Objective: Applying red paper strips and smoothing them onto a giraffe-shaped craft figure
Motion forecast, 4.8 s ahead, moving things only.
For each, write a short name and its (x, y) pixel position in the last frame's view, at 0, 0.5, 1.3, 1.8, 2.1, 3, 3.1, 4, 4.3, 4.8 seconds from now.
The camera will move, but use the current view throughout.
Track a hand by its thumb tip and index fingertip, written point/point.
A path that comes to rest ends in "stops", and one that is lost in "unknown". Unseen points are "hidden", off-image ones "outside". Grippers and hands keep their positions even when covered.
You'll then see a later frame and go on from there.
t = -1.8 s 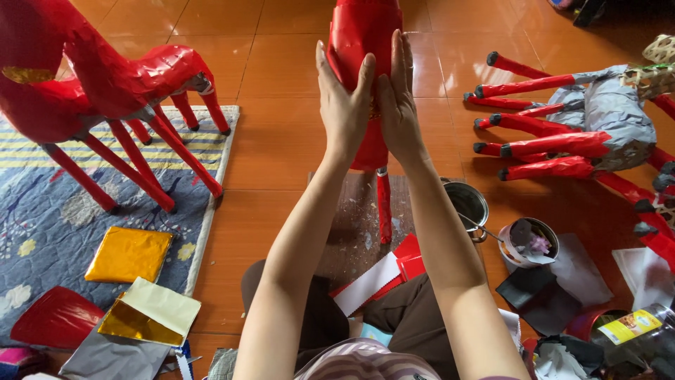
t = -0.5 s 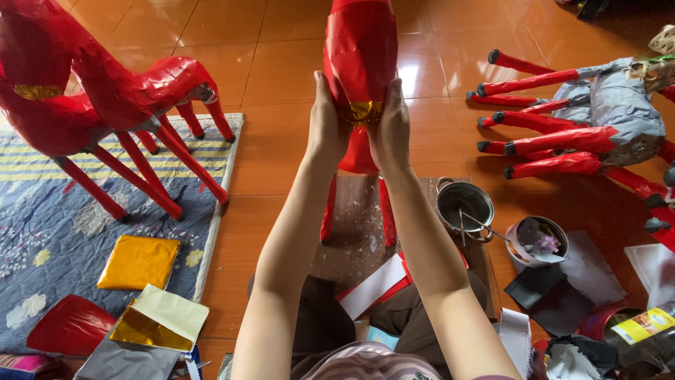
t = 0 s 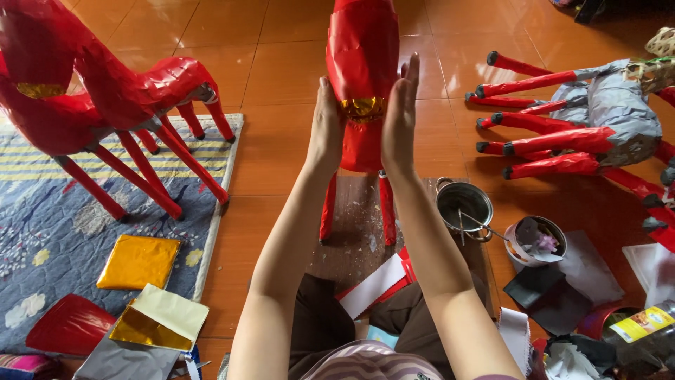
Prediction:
red paper giraffe figure: (363, 100) (363, 98) (361, 112) (348, 114) (350, 105) (354, 113) (335, 109) (329, 169) (333, 178) (352, 181)
left hand: (322, 86)/(339, 72) (316, 80)/(341, 76) (344, 210)/(346, 210) (387, 170)/(373, 158) (384, 163)/(372, 151) (386, 160)/(369, 150) (369, 157)/(344, 147) (243, 182)/(265, 182) (256, 187)/(270, 189) (286, 235)/(267, 216)
right hand: (401, 84)/(415, 59) (407, 98)/(409, 72) (439, 258)/(427, 250) (401, 188)/(397, 176) (378, 114)/(384, 95) (416, 189)/(412, 184) (421, 231)/(412, 229) (452, 264)/(445, 256) (440, 262)/(437, 257) (368, 239)/(379, 228)

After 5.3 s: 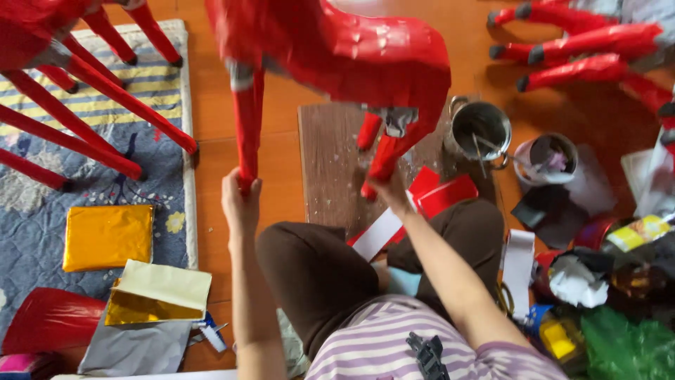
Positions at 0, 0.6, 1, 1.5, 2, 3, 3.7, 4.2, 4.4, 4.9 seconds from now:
red paper giraffe figure: (337, 61) (319, 101) (296, 107) stops
stack of printed pages: hidden hidden hidden hidden hidden hidden outside outside outside (293, 290)
left hand: (263, 179)/(246, 166) (230, 206)/(208, 195) (203, 343)/(195, 344) outside outside outside outside outside outside (320, 361)/(320, 362)
right hand: (358, 174)/(369, 161) (350, 175)/(356, 173) (381, 203)/(374, 203) (370, 214)/(364, 213) (369, 217)/(363, 215) (365, 226)/(361, 220) (359, 227)/(355, 221) (363, 227)/(358, 222) (364, 226)/(360, 221) (310, 289)/(302, 273)

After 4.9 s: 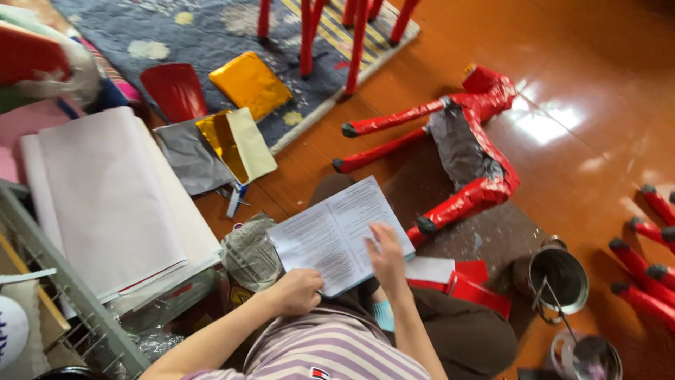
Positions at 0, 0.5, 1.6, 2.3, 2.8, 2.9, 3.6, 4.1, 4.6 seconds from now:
stack of printed pages: (340, 234) (335, 240) (334, 209) (233, 147) (250, 146) stops
single printed paper sheet: hidden (335, 239) (289, 293) (330, 279) (352, 283) (353, 296) (391, 259) (401, 283) (422, 281)
left hand: (315, 290)/(312, 292) (290, 231)/(292, 203) (277, 226)/(274, 217) (195, 186)/(172, 176) (366, 279)/(368, 260) (366, 285)/(362, 273) (382, 224)/(384, 227) (399, 250)/(418, 252) (426, 326)/(421, 250)
right hand: (364, 241)/(371, 226) (342, 234)/(346, 220) (312, 327)/(293, 316) (352, 292)/(342, 285) (369, 274)/(372, 273) (372, 275)/(377, 283) (514, 305)/(499, 307) (441, 260)/(439, 258) (451, 272)/(435, 256)

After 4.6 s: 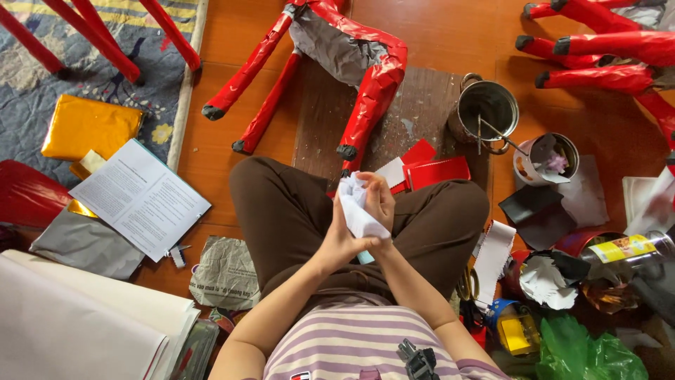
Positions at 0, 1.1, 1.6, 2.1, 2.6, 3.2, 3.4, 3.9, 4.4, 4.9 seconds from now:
red paper giraffe figure: (343, 47) (343, 47) (343, 47) (337, 44) (288, 53) (287, 112) (289, 111) (288, 112) stops
single printed paper sheet: (359, 208) (328, 191) (251, 190) (267, 187) (262, 182) (288, 189) (319, 176) (337, 166) stops
left hand: (385, 242)/(342, 180) (355, 216)/(329, 182) (274, 183)/(249, 167) (277, 181)/(274, 169) (269, 174)/(272, 176) (294, 201)/(281, 182) (313, 193)/(316, 172) (339, 177)/(341, 168) (337, 163)/(338, 158) (340, 182)/(342, 177)
right hand: (375, 182)/(356, 177) (342, 193)/(337, 180) (341, 187)/(339, 178) (351, 157)/(330, 127) (367, 157)/(385, 123) (396, 206)/(404, 173) (395, 206)/(402, 173) (397, 213)/(403, 180) stops

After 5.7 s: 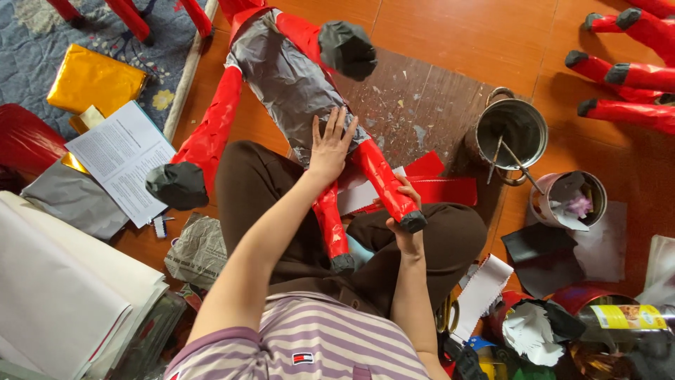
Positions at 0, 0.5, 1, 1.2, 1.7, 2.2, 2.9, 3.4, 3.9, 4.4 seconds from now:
red paper giraffe figure: (290, 90) (288, 84) (294, 96) (291, 101) (290, 99) (289, 95) (292, 99) (287, 105) (289, 108) (298, 110)
left hand: (342, 154)/(355, 122) (333, 157)/(347, 115) (343, 175)/(341, 156) (338, 170)/(340, 161) (328, 173)/(325, 170) (336, 169)/(334, 165) (336, 157)/(339, 154) (334, 174)/(343, 162) (326, 187)/(335, 180) (239, 157)/(227, 130)
right hand: (378, 222)/(392, 187) (379, 235)/(393, 197) (382, 236)/(397, 198) (382, 231)/(397, 193) (388, 228)/(404, 191) (386, 226)/(401, 190) (385, 223)/(399, 189) (384, 224)/(398, 188) (385, 224)/(399, 189) (399, 222)/(414, 185)

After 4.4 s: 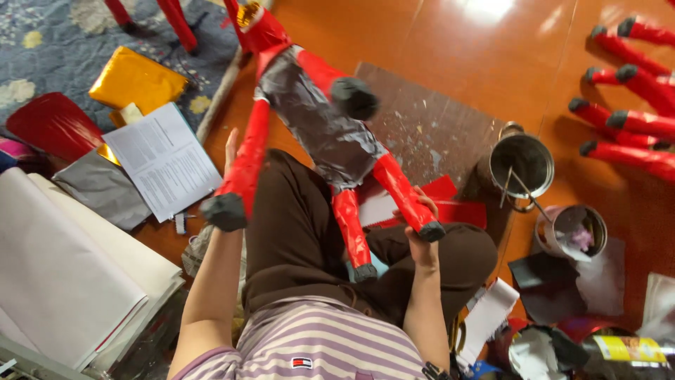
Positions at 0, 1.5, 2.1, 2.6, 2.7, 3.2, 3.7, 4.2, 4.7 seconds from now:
red paper giraffe figure: (319, 121) (360, 176) (360, 177) (360, 176) (361, 174) (358, 173) (355, 170) (339, 155) (337, 96)
left hand: (260, 159)/(251, 134) (236, 90)/(235, 94) (239, 92)/(235, 95) (228, 103)/(227, 102) (230, 102)/(226, 100) (237, 101)/(239, 103) (235, 109)/(234, 101) (303, 204)/(301, 162) (276, 174)/(267, 158)
right hand: (405, 233)/(420, 200) (499, 239)/(499, 205) (499, 238)/(499, 203) (499, 236)/(499, 201) (498, 236)/(498, 202) (496, 236)/(498, 202) (496, 235)/(497, 199) (480, 226)/(483, 189) (375, 212)/(411, 188)

